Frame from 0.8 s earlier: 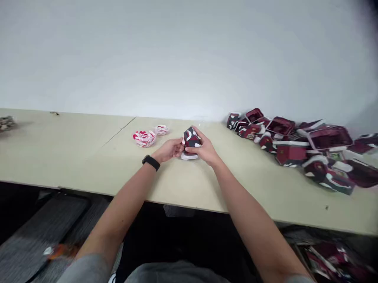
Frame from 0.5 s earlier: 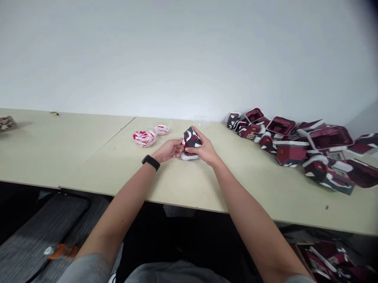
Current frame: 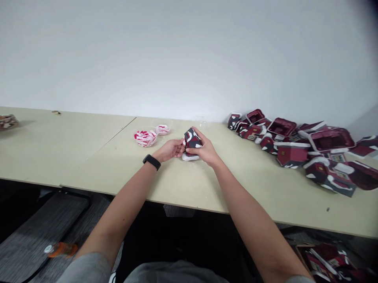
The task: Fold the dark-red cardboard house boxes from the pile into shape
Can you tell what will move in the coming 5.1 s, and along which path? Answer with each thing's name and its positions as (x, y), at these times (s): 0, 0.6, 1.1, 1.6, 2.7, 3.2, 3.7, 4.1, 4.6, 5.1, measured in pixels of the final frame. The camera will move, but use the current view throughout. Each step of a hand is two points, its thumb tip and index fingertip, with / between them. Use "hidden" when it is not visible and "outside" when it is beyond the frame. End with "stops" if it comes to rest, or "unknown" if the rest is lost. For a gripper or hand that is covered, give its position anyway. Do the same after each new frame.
left hand: (185, 140)/(183, 147) (187, 141)/(183, 148) (188, 141)/(183, 148) (187, 138)/(181, 148) (185, 141)/(188, 143) (185, 142)/(186, 140) (187, 144)/(184, 140) (187, 146)/(184, 140) stops
right hand: (186, 150)/(191, 127) (187, 151)/(191, 127) (187, 151)/(192, 127) (187, 148)/(192, 128) (186, 147)/(191, 138) (186, 148)/(188, 136) (189, 150)/(188, 136) (189, 150)/(187, 137) (184, 148)/(186, 138) (184, 149)/(187, 140)

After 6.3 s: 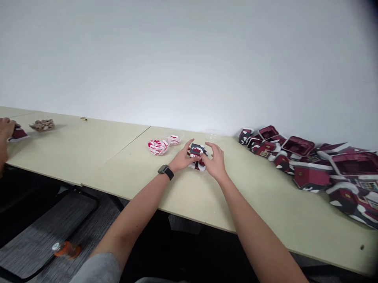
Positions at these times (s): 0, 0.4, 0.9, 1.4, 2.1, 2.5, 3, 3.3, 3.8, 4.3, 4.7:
right hand: (202, 153)/(204, 144) (180, 166)/(177, 167) (176, 172)/(169, 170) (192, 158)/(187, 156) (204, 158)/(204, 148) (202, 159)/(205, 149) (200, 158)/(204, 149) (199, 157)/(205, 149) (200, 155)/(205, 148) (198, 158)/(205, 147) (198, 158)/(205, 147)

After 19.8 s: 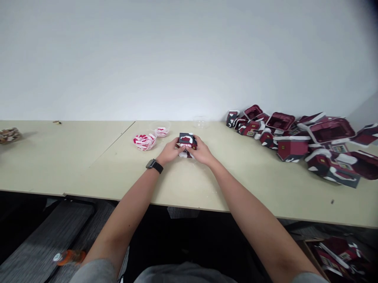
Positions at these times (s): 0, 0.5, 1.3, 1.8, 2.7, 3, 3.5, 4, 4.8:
left hand: (187, 146)/(184, 141) (186, 146)/(184, 141) (186, 146)/(184, 141) (186, 146)/(184, 141) (181, 143)/(180, 141) (180, 142)/(179, 150) (184, 143)/(180, 151) (185, 144)/(181, 151) (184, 140)/(182, 148)

